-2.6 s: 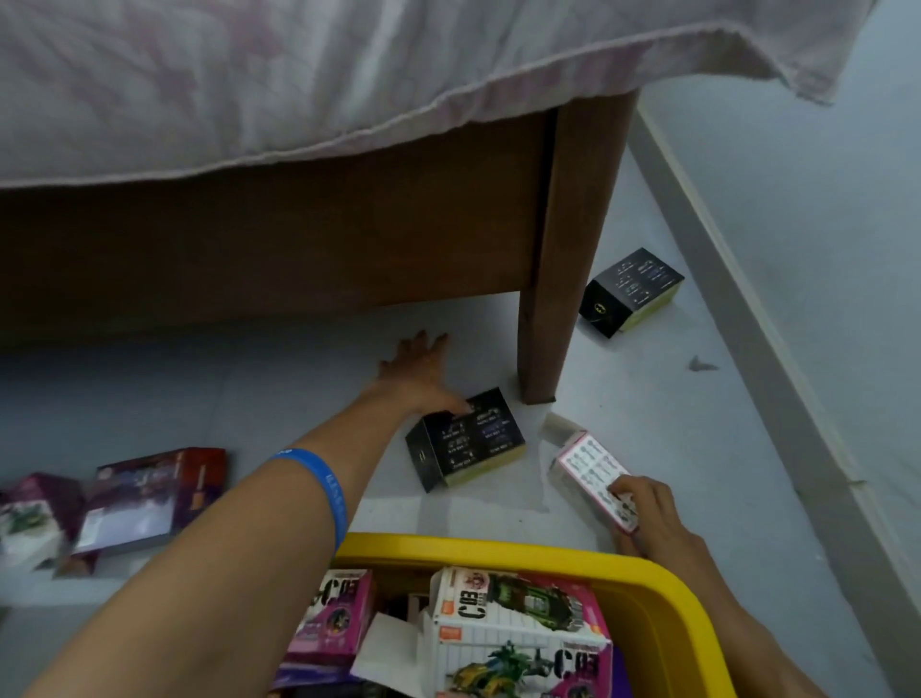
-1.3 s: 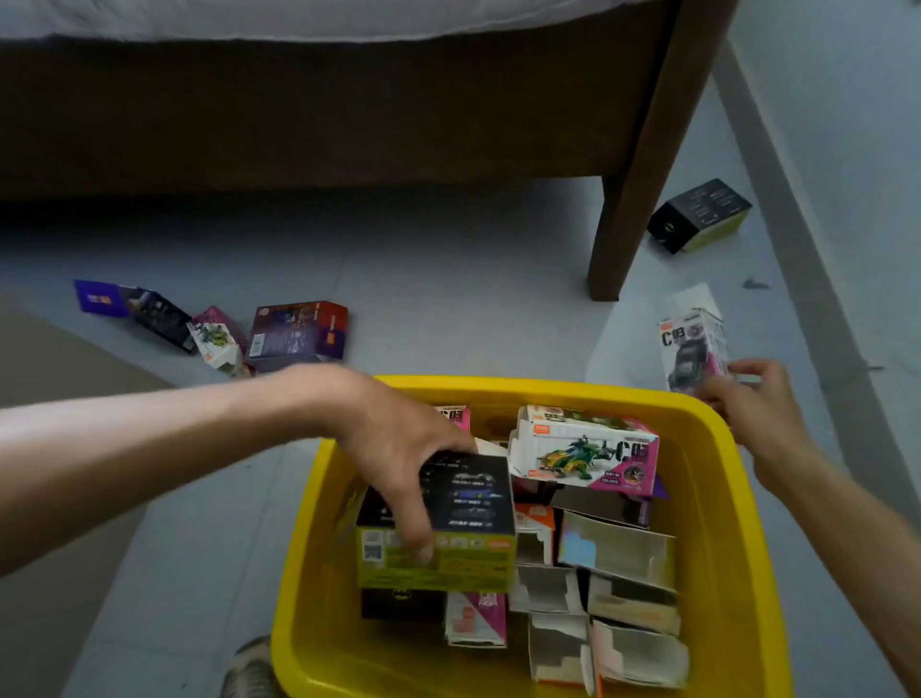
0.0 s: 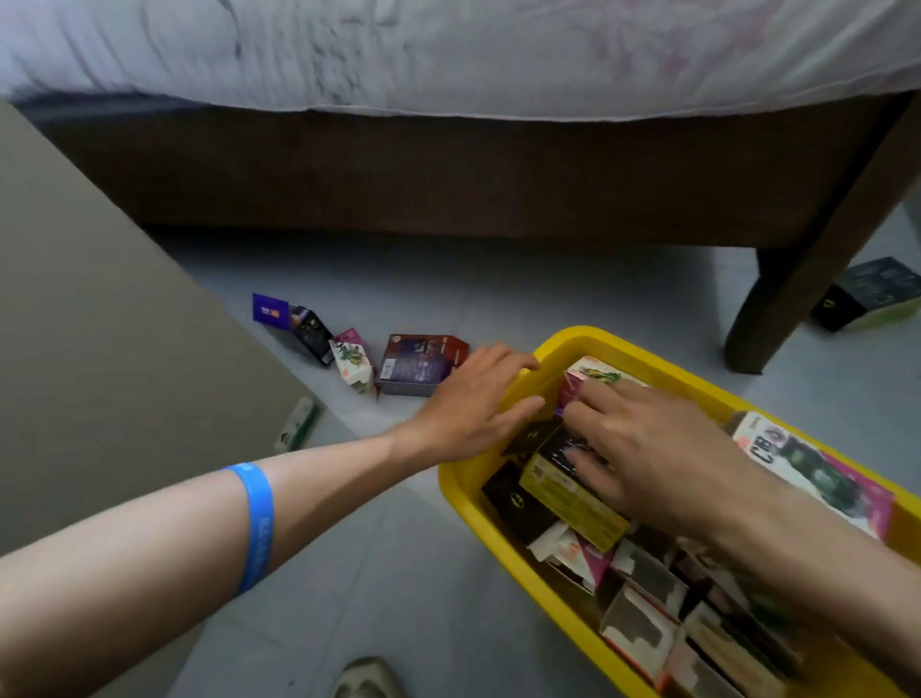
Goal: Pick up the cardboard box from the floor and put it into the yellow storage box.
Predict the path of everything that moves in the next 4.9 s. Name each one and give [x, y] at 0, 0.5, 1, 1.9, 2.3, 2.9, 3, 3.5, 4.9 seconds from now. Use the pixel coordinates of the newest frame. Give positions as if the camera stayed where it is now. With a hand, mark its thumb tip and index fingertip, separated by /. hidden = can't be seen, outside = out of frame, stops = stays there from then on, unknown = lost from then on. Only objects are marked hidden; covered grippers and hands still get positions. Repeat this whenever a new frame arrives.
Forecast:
black and yellow cardboard box: [573, 486] [639, 525] stops
red and purple cardboard box: [422, 364] [422, 364] [454, 401] [464, 462] [447, 399] [562, 300] [638, 309] [814, 416] [575, 466]
small pink and white dragon toy box: [354, 361] [344, 346] [382, 380] [372, 428] [338, 434] [412, 391] [465, 370] [676, 620] [742, 581]
left hand: [543, 400]/[537, 364] [380, 394]/[377, 347] [427, 440]/[420, 384] [441, 499]/[426, 413] [436, 443]/[399, 371] [426, 414]/[409, 374] [467, 400]/[453, 347] [630, 608]/[675, 568] [877, 357]/outside
right hand: [564, 454]/[569, 430] [423, 405]/[445, 399] [474, 422]/[467, 391] [489, 437]/[482, 403] [420, 395]/[455, 369] [547, 285]/[580, 234] [623, 295]/[657, 245] [901, 420]/outside [911, 395]/[913, 386]

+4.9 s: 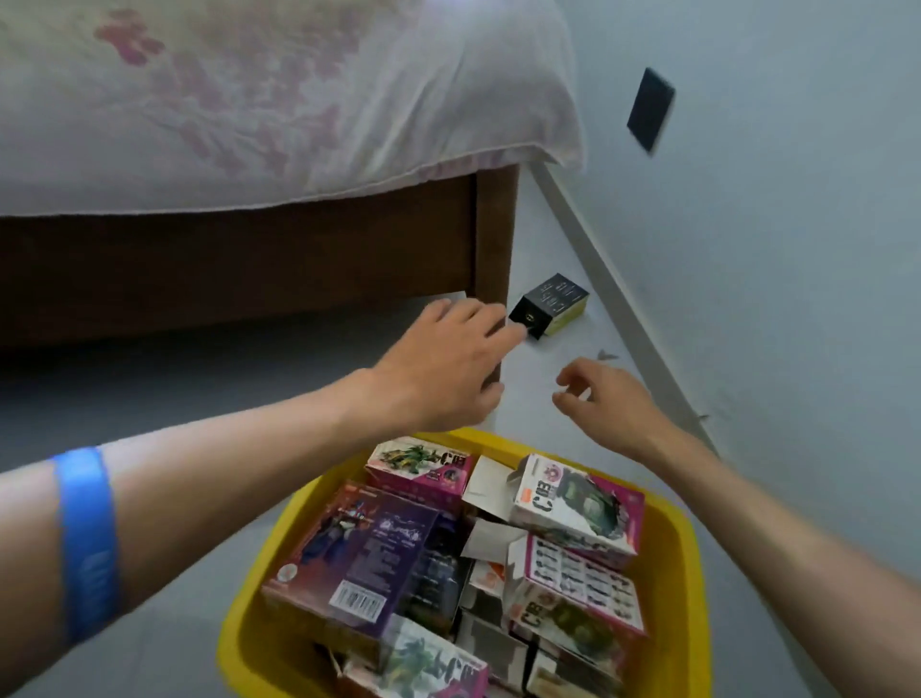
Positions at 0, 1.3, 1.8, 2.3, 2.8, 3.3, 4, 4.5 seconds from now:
black and yellow cardboard box: [550, 305] [550, 305] [550, 305] [571, 321] [584, 346] [539, 319] [466, 657] [465, 603]
left hand: [508, 377]/[523, 321] [515, 273]/[502, 272] [495, 335]/[505, 299] [501, 320]/[492, 312] [540, 377]/[579, 338] [519, 356]/[541, 280] [413, 635]/[469, 561] [350, 628]/[395, 527]
right hand: [555, 391]/[559, 382] [516, 334]/[529, 317] [507, 351]/[530, 310] [528, 380]/[544, 353] [547, 418]/[537, 377] [574, 380]/[532, 312] [447, 692]/[426, 566] [441, 682]/[455, 548]

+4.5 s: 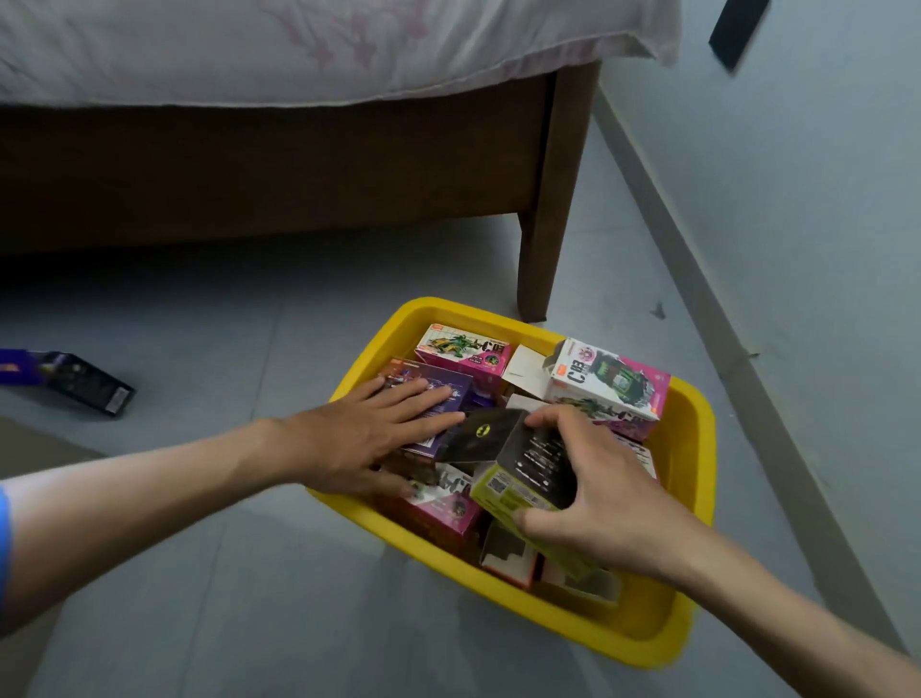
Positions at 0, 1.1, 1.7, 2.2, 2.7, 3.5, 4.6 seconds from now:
black and yellow cardboard box: [525, 475] [485, 462] [492, 418] [488, 431] [489, 431] [493, 423] [493, 423]
white and pink toy car box: [633, 455] hidden [586, 463] [588, 461] [588, 461] [573, 452] hidden
white and pink toy car box: [607, 386] [607, 386] [604, 411] [593, 405] [593, 370] [600, 395] [600, 395]
left hand: [421, 489]/[461, 412] [450, 508]/[490, 380] [476, 461]/[493, 382] [476, 460]/[497, 405] [483, 443]/[498, 402] [523, 546]/[544, 504] [235, 429]/[246, 396]
right hand: [509, 523]/[521, 424] [472, 403]/[501, 392] [594, 469]/[596, 388] [586, 433]/[584, 362] [583, 400]/[580, 353] [583, 481]/[581, 418] [273, 393]/[265, 376]

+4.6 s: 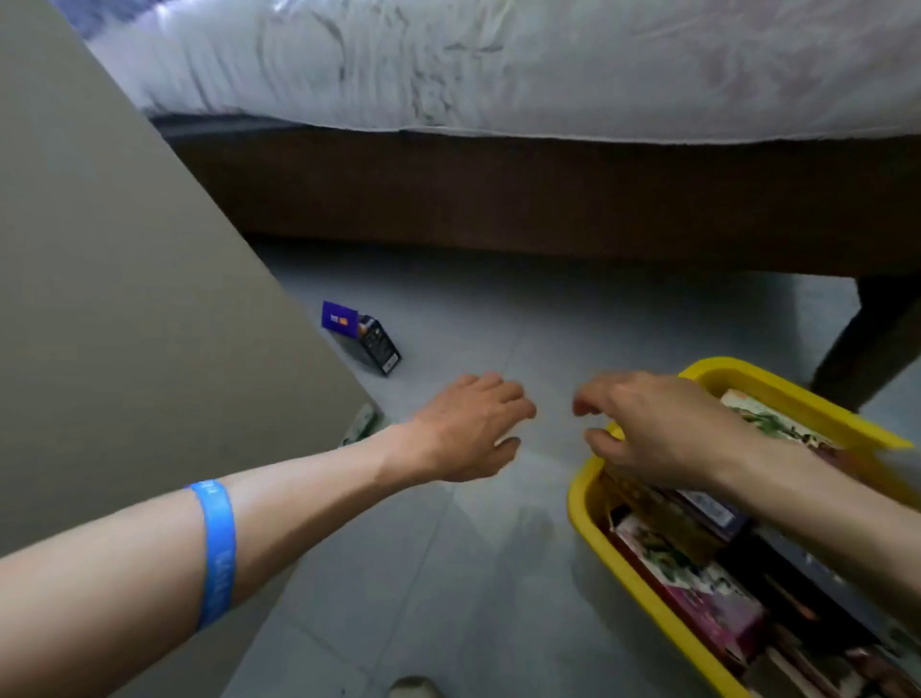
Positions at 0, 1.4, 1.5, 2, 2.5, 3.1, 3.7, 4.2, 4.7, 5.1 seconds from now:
dark purple Ultraman box: [367, 343] [542, 287] [644, 300] outside outside outside outside outside stops
left hand: [518, 438]/[529, 408] [524, 253]/[518, 239] [630, 245]/[632, 243] outside outside outside outside outside outside outside
right hand: [579, 422]/[567, 401] [602, 317]/[618, 243] [715, 302]/[767, 195] outside outside outside outside outside outside outside

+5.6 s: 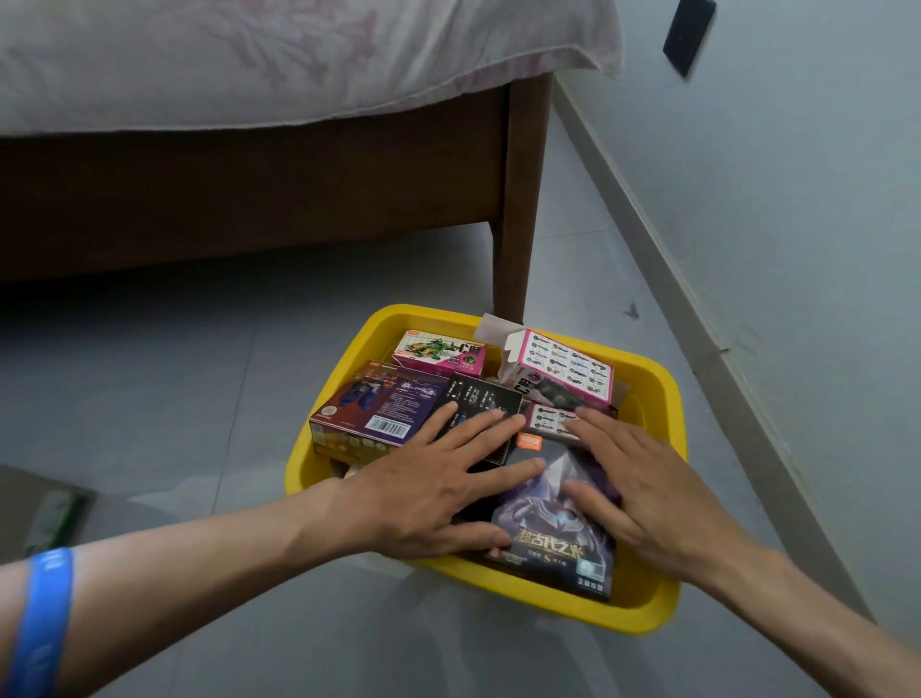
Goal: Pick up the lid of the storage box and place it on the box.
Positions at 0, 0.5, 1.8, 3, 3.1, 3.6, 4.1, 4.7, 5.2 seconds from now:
white lid with yellow handle: hidden outside [492, 429] [488, 411] [483, 409] [477, 408] [471, 407] [482, 399] [559, 447]
left hand: [512, 532]/[546, 455] [318, 80]/[310, 27] [461, 531]/[475, 495] [384, 413]/[363, 375] [387, 421]/[367, 382] [344, 372]/[358, 394] [343, 379]/[348, 378] [419, 384]/[424, 332] [580, 496]/[603, 425]
right hand: [564, 484]/[562, 420] [373, 120]/[374, 73] [573, 602]/[606, 581] [420, 340]/[422, 305] [394, 385]/[391, 341] [389, 420]/[393, 358] [393, 437]/[392, 378] [453, 398]/[424, 377] [661, 441]/[692, 408]

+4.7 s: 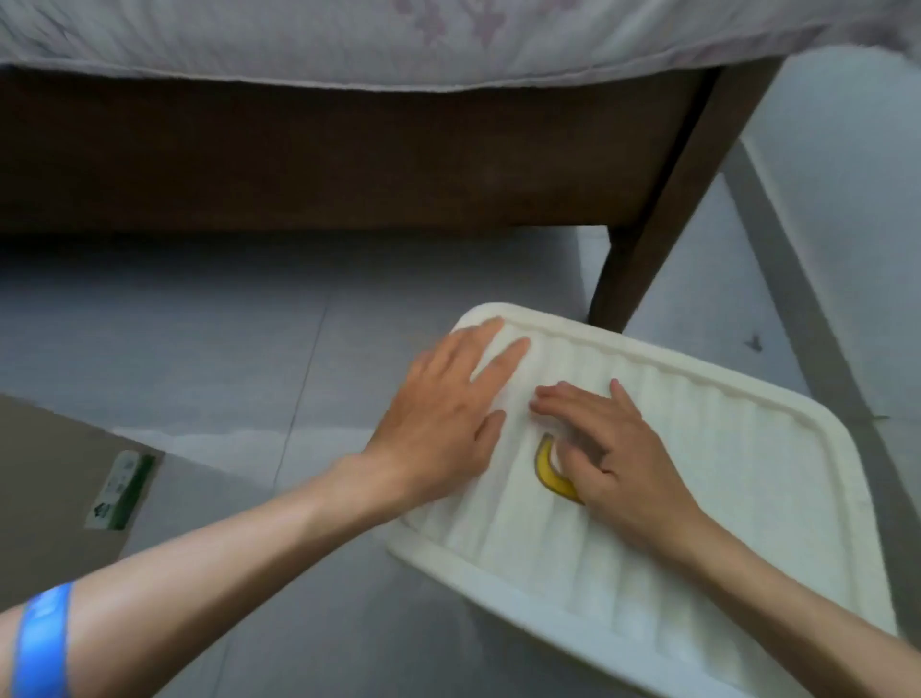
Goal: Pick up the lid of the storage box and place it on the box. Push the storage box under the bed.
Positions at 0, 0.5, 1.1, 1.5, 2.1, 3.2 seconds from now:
yellow storage box: hidden hidden [670, 577] [637, 570] [589, 558] [419, 317]
white lid with yellow handle: [619, 475] [684, 543] [536, 418] [536, 418] [524, 400] [446, 254]
left hand: [525, 427]/[536, 362] [727, 615]/[761, 523] [710, 511]/[724, 409] [706, 516]/[702, 406] [526, 469]/[535, 384] [333, 345]/[332, 302]
right hand: [564, 450]/[528, 415] [837, 557]/[867, 508] [700, 412]/[752, 368] [711, 415]/[734, 432] [685, 432]/[717, 383] [569, 316]/[555, 293]

